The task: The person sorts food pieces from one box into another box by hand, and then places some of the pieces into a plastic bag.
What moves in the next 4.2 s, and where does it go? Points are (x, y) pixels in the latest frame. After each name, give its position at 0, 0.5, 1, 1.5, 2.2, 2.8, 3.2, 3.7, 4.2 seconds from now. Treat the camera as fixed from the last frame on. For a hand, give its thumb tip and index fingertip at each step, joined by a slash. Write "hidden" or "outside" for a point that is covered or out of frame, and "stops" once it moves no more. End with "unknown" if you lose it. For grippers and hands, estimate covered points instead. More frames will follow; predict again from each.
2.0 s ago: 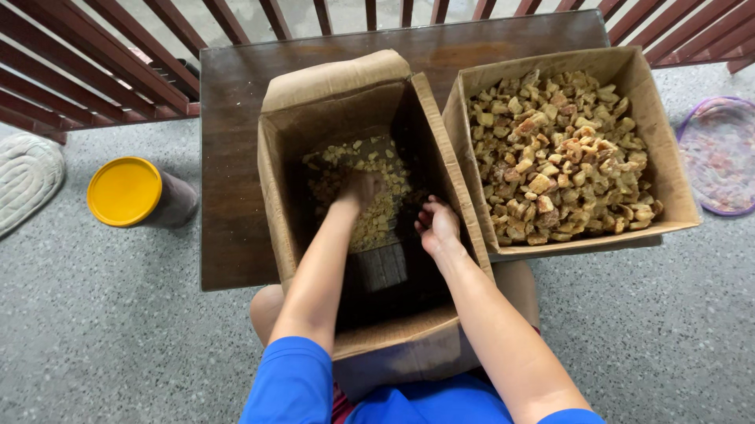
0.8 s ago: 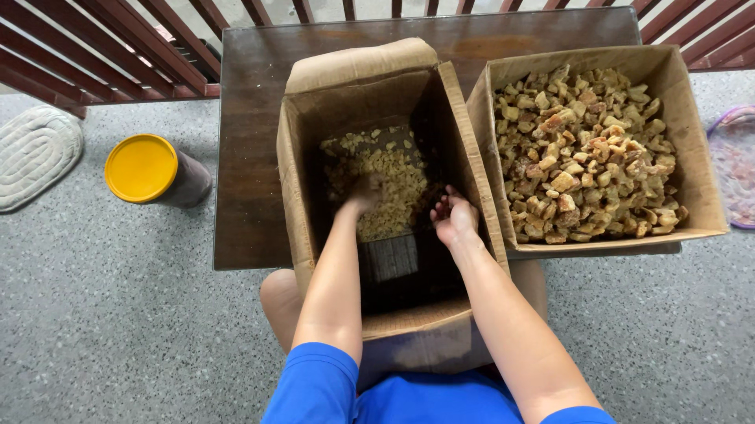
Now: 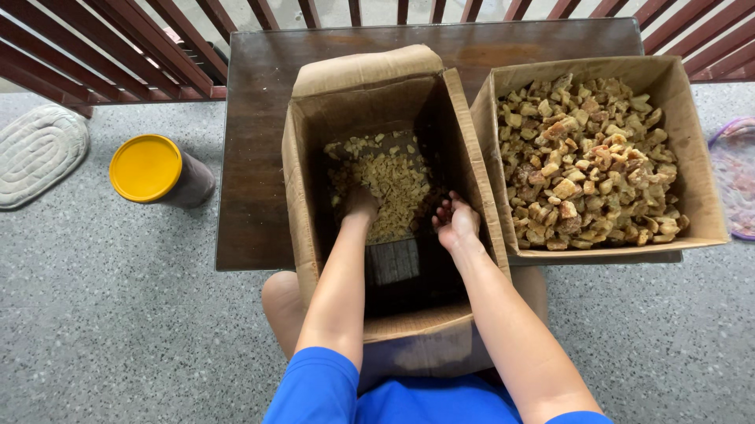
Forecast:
pile of small yellowish food crumbs: (394, 188) (394, 184) (388, 192) (394, 182) (396, 185) (388, 192) (394, 183) (395, 184) (404, 167)
left hand: (385, 194)/(382, 187) (386, 194)/(387, 190) (355, 165)/(360, 162) (387, 192)/(395, 190) (394, 160)/(400, 153) (363, 152)/(365, 133) (381, 192)/(387, 167) (358, 144)/(343, 148) (355, 139)/(344, 145)
right hand: (453, 200)/(450, 192) (458, 193)/(447, 193) (460, 192)/(451, 194) (458, 193)/(449, 195) (451, 193)/(441, 199) (452, 193)/(443, 198) (452, 193)/(443, 199) (456, 198)/(447, 202) (443, 194)/(436, 200)

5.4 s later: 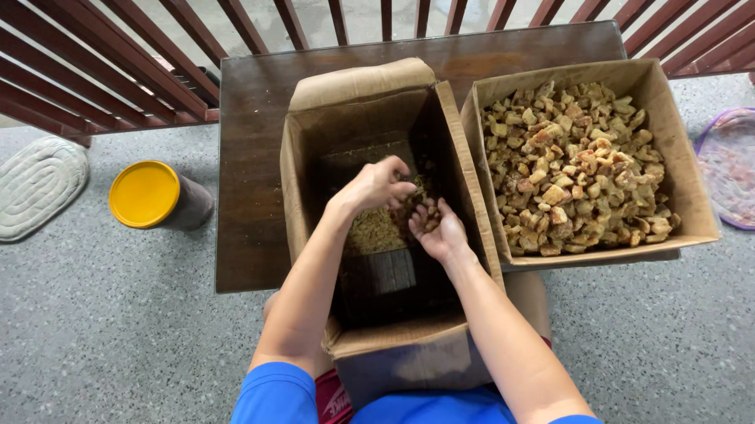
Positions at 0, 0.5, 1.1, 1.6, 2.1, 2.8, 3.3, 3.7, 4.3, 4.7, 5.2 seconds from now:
handful of brown fried food pieces: (431, 219) (435, 224) (436, 231) (430, 231) (427, 234) (424, 226) hidden hidden hidden hidden hidden
pile of small yellowish food crumbs: (376, 228) (376, 228) (387, 214) (391, 211) (395, 210) (389, 215) (389, 215) (389, 211) (391, 221) (394, 214) (395, 212)
left hand: (403, 189)/(401, 174) (366, 182)/(373, 170) (359, 183)/(371, 175) (373, 166)/(374, 166) (385, 169)/(381, 172) (406, 186)/(412, 182) (346, 177)/(345, 164) (351, 199)/(349, 177) (382, 209)/(390, 193) (404, 213)/(409, 187) (385, 191)/(383, 167)
right hand: (442, 198)/(429, 201) (446, 202)/(435, 203) (449, 211)/(444, 211) (445, 211)/(435, 212) (437, 211)/(431, 211) (439, 203)/(426, 206) (550, 152)/(531, 182) (601, 154)/(588, 163) (427, 268)/(419, 261) (423, 280)/(425, 274) (416, 276)/(417, 266)

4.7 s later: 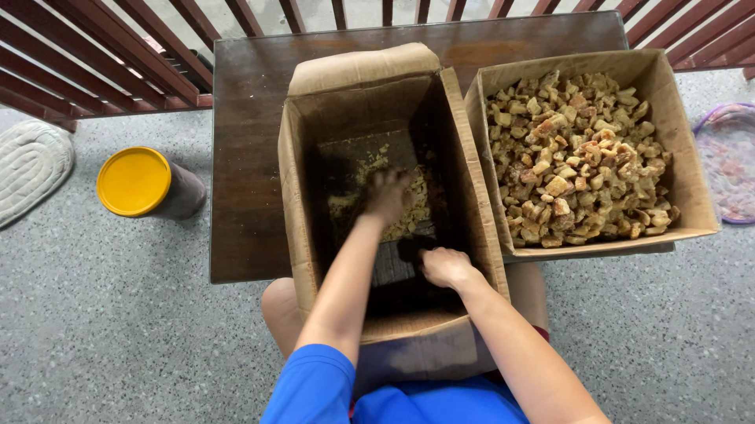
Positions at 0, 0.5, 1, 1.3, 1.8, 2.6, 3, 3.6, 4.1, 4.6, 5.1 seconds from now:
pile of small yellowish food crumbs: (395, 203) (395, 201) (392, 198) (387, 196) (396, 195) (391, 195) (397, 192) (390, 186) (397, 186) (386, 217) (393, 191)
left hand: (406, 201)/(411, 175) (387, 180)/(385, 156) (364, 175)/(357, 159) (362, 210)/(351, 203) (373, 183)/(372, 167) (355, 172)/(359, 164) (381, 207)/(386, 196) (386, 204)/(398, 196) (385, 189)/(387, 189) (393, 173)/(392, 162) (386, 212)/(394, 210)
right hand: (424, 268)/(426, 262) (417, 264)/(417, 254) (415, 264)/(417, 253) (415, 263)/(417, 252) (417, 264)/(418, 250) (415, 262)/(417, 250) (416, 262)/(417, 250) (417, 263)/(419, 251) (427, 220)/(430, 208) (465, 160)/(460, 150) (492, 159)/(489, 152)

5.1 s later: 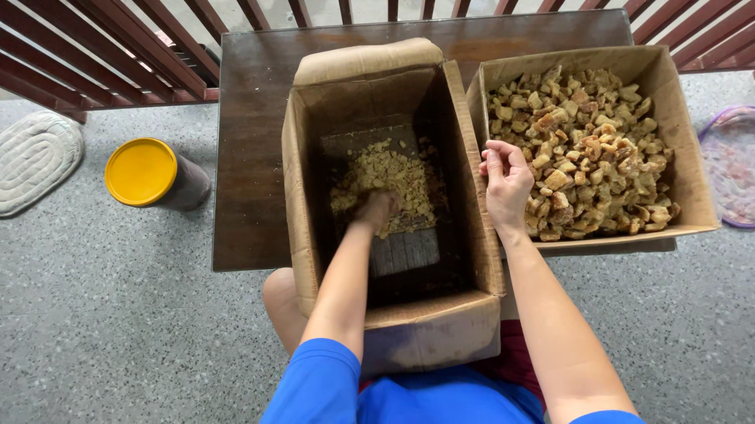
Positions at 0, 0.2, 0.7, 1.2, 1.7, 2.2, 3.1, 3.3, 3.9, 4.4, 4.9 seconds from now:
pile of small yellowish food crumbs: (393, 185) (395, 190) (389, 177) (375, 179) (395, 198) (395, 198) (389, 194) (392, 193) (391, 194) (386, 191) (386, 198)
left hand: (386, 206)/(394, 205) (381, 174)/(383, 165) (409, 197)/(413, 178) (410, 204)/(420, 202) (451, 137)/(453, 136) (411, 111)/(417, 99) (360, 181)/(372, 157) (361, 177)/(370, 157) (372, 181)/(379, 180) (379, 187)/(384, 183) (390, 186)/(393, 182)
right hand: (491, 151)/(488, 145) (500, 149)/(496, 141) (498, 147)/(495, 140) (488, 149)/(485, 140) (455, 149)/(459, 129) (566, 121)/(565, 115) (473, 150)/(474, 142) (475, 150)/(475, 142) (472, 150)/(471, 144) (434, 174)/(435, 157) (433, 196)/(431, 187)

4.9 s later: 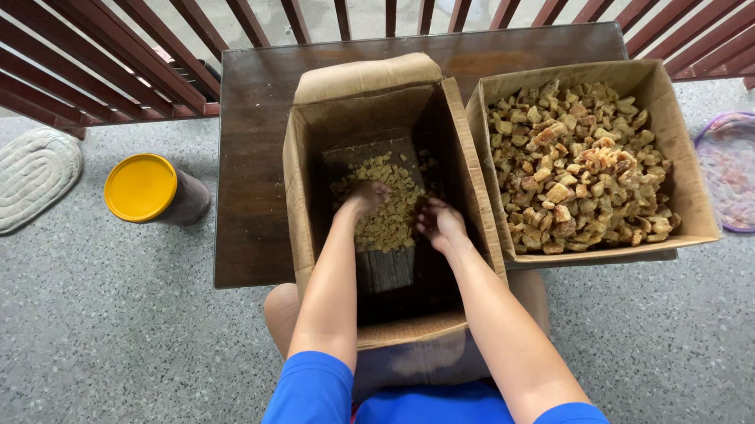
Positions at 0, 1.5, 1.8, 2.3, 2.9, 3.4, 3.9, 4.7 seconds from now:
pile of small yellowish food crumbs: (386, 210) (385, 192) (393, 203) (387, 202) (388, 202) (378, 202) (378, 215) (390, 199)
small handful of fried food pieces: hidden (430, 221) (430, 218) (430, 219) (428, 217) (425, 220) (421, 203) hidden
left hand: (389, 197)/(392, 193) (411, 160)/(410, 165) (410, 163)/(410, 170) (382, 188)/(379, 185) (380, 190)/(386, 189) (398, 176)/(397, 179) (400, 184)/(416, 163) (366, 220)/(365, 212)
right hand: (432, 207)/(429, 198) (439, 209)/(441, 203) (441, 201)/(438, 198) (447, 198)/(437, 201) (440, 200)/(433, 200) (438, 201)/(431, 200) (432, 179)/(417, 179) (519, 174)/(524, 157)

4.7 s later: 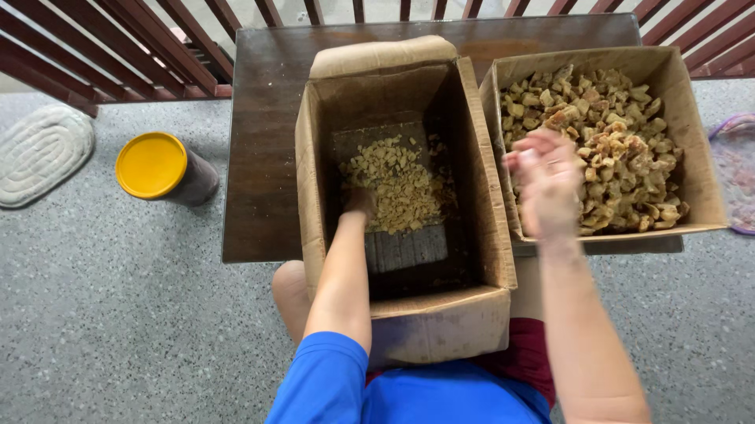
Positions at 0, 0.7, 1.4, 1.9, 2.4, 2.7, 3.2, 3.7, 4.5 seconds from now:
pile of small yellowish food crumbs: (395, 186) (383, 169) (390, 184) (394, 187) (398, 183) stops
left hand: (371, 206)/(371, 198) (404, 209)/(406, 196) (373, 161)/(380, 148) (379, 184)/(376, 167) (396, 193)/(369, 172) (382, 158)/(385, 155) (388, 155)/(376, 141) (386, 154)/(398, 150) (384, 180)/(394, 176)
right hand: (525, 153)/(531, 136) (442, 193)/(444, 179) (447, 191)/(452, 177) (446, 206)/(442, 189) (422, 268)/(414, 255) (420, 263)/(410, 247) (416, 258)/(408, 241) (414, 252)/(405, 237) (416, 249)/(404, 236)

